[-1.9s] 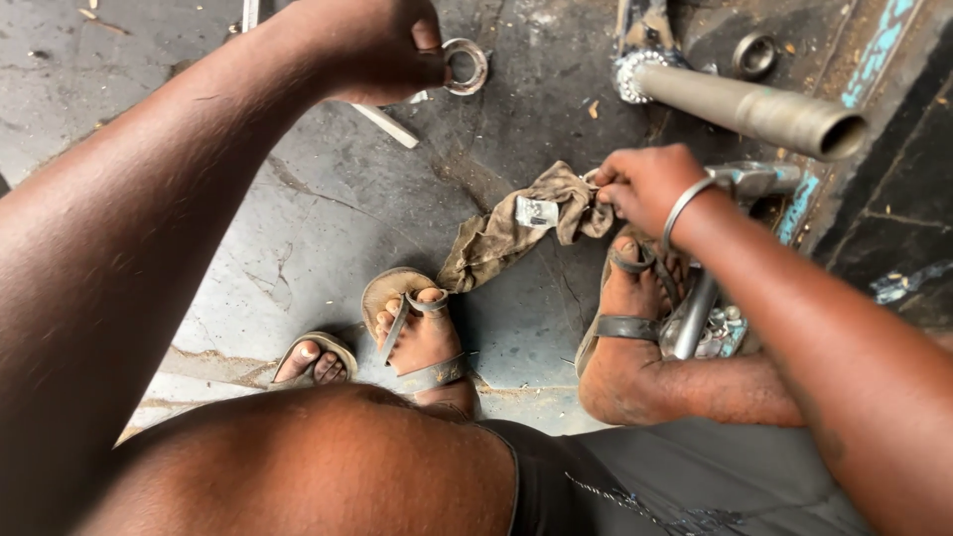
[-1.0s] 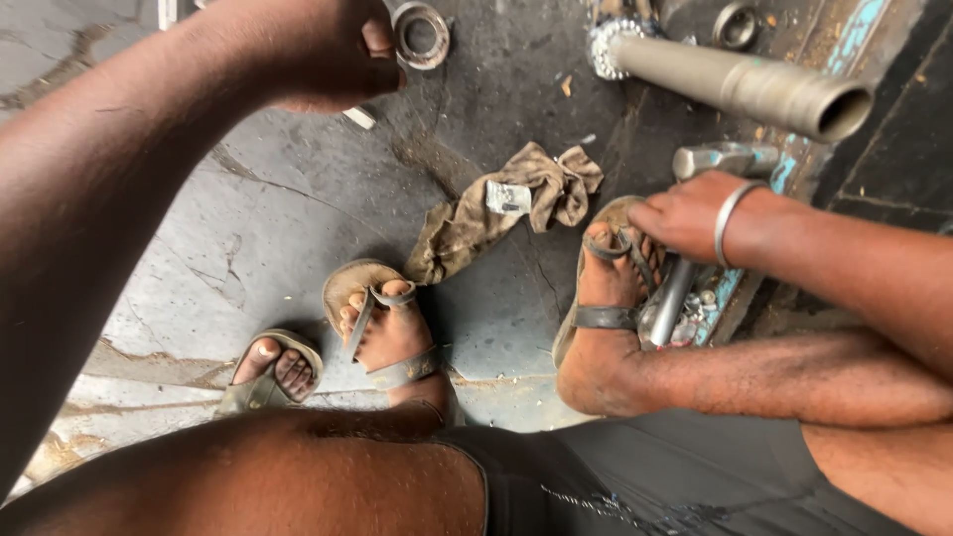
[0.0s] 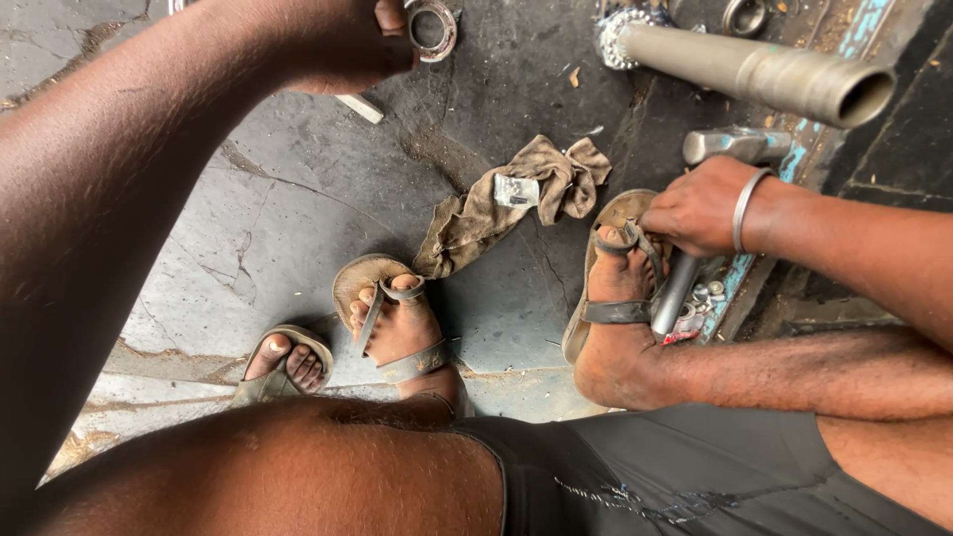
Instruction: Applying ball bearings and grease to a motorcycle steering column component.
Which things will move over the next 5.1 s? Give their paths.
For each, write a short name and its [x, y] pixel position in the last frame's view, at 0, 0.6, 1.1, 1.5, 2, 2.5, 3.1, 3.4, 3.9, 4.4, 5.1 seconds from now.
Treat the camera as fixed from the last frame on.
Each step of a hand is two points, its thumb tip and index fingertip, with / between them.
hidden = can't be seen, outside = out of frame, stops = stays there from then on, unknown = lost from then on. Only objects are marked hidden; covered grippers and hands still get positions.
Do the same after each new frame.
left hand: [400, 39]/[388, 41] [405, 62]/[388, 66] [411, 65]/[394, 67] [428, 55]/[424, 75] [570, 165]/[581, 201] [511, 148]/[527, 153] [529, 132]/[532, 131] [542, 122]/[559, 126] [538, 124]/[557, 121] [532, 116]/[546, 115] [542, 94]/[554, 81]
right hand: [663, 229]/[662, 222] [685, 237]/[674, 223] [670, 235]/[664, 221] [669, 222]/[669, 202] [580, 216]/[572, 197] [572, 193]/[576, 162] [581, 180]/[575, 167] [570, 182]/[575, 174] [568, 196]/[568, 168] [589, 208]/[590, 198] [707, 430]/[642, 368]

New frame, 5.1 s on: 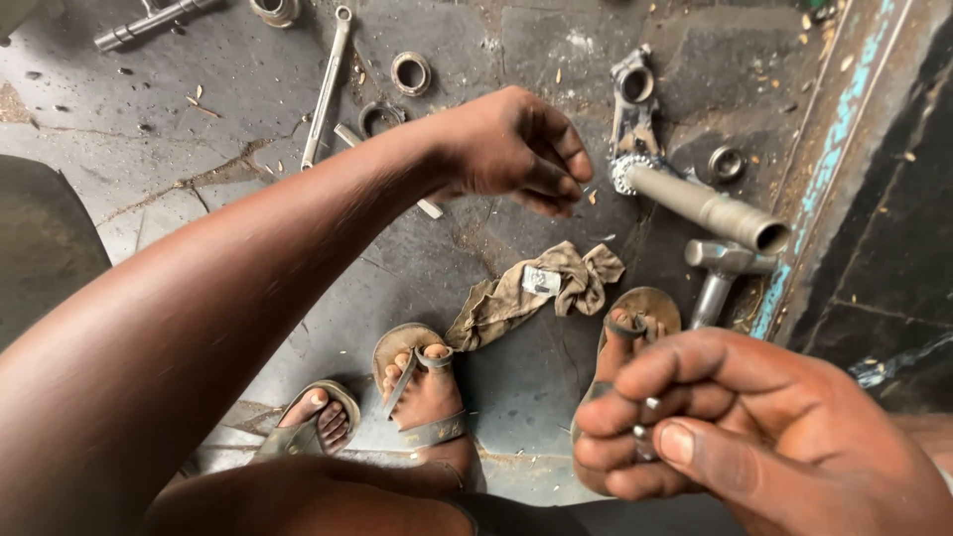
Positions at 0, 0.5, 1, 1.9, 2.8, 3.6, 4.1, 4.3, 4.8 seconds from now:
small steel ball bearings: [646, 420] [672, 444] [689, 448] [779, 441] [738, 481] [586, 491] hidden hidden hidden
left hand: [567, 187]/[576, 180] [613, 151]/[627, 168] [612, 149]/[649, 149] [682, 213]/[743, 195] [663, 222]/[726, 212] [635, 229]/[698, 211] [587, 173]/[577, 179] [567, 165]/[571, 165] [565, 158]/[565, 160]
right hand: [686, 423]/[638, 382] [721, 430]/[646, 392] [741, 431]/[644, 384] [726, 485]/[683, 433] [742, 495]/[622, 429] [631, 488]/[581, 453] outside/[535, 523] outside outside

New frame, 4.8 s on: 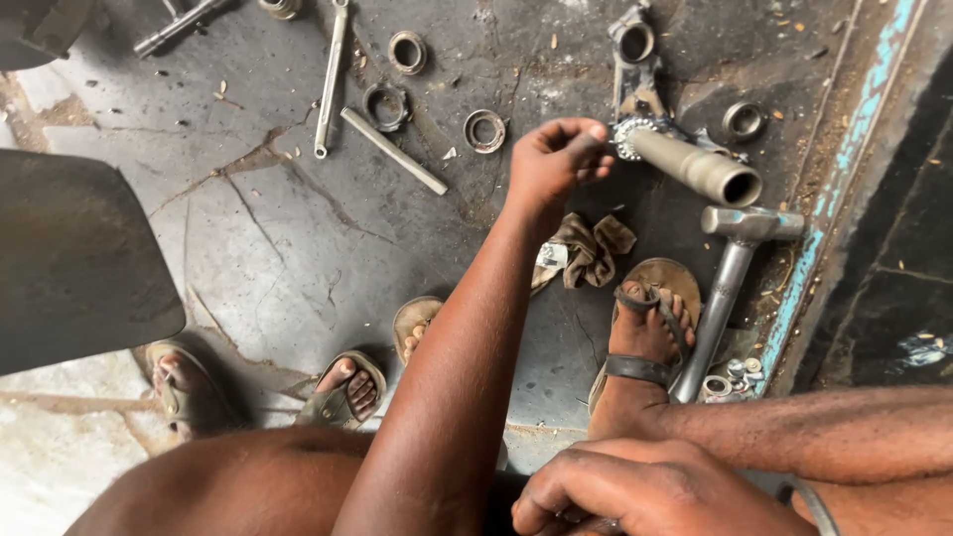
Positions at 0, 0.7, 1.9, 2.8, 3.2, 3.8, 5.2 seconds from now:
left hand: [595, 127]/[596, 130] [592, 132]/[590, 130] [560, 275]/[576, 296] [605, 147]/[602, 143] [613, 149]/[613, 140] [606, 148]/[613, 142] [600, 148]/[608, 129]
right hand: outside/[542, 528] outside/[545, 523] [587, 361]/[547, 313] [579, 452]/[536, 432] [579, 455]/[533, 430] [582, 457]/[534, 427] [580, 452]/[531, 415]

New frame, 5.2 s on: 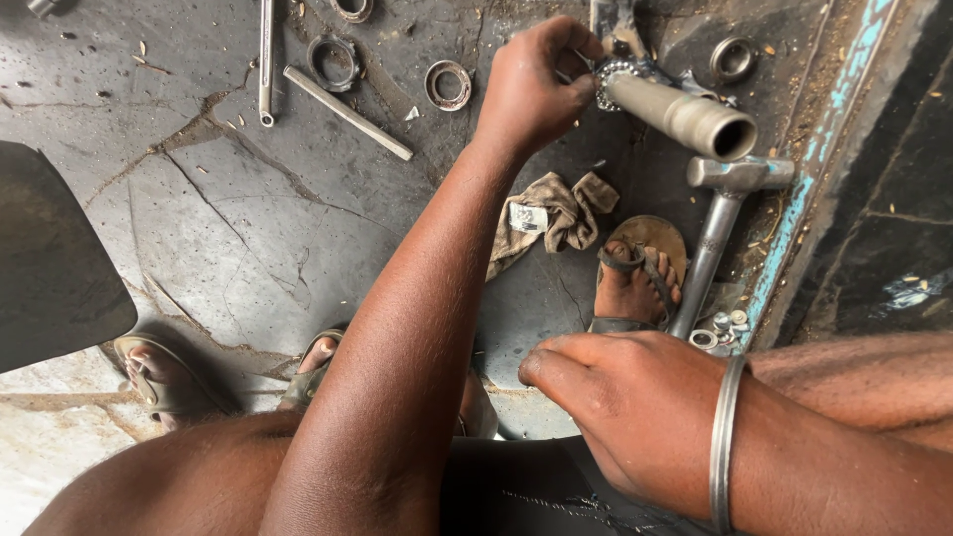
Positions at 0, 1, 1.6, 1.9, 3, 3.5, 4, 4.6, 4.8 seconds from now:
left hand: [584, 78]/[592, 55] [572, 78]/[593, 59] [573, 73]/[589, 50] [570, 64]/[592, 35] [572, 57]/[599, 28] [577, 47]/[599, 28] [580, 46]/[603, 28] [577, 46]/[596, 35] [579, 45]/[597, 34]
right hand: [578, 406]/[526, 373] [580, 392]/[527, 360] [745, 181]/[726, 179] [679, 75]/[661, 57] [647, 59]/[615, 31] [638, 59]/[631, 32] [628, 67]/[633, 44] [633, 62]/[633, 43] [630, 65]/[626, 49]

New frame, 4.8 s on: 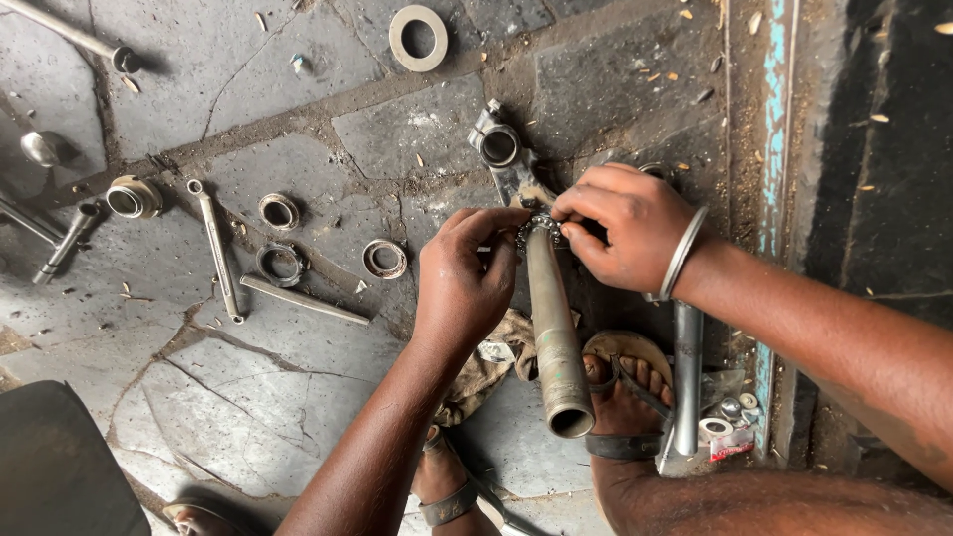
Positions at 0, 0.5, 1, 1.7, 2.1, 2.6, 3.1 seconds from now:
left hand: [507, 233]/[524, 214] [506, 233]/[521, 215] [506, 233]/[521, 214] [511, 247]/[521, 209] [526, 253]/[526, 206] [508, 252]/[528, 207] [515, 230]/[521, 211]

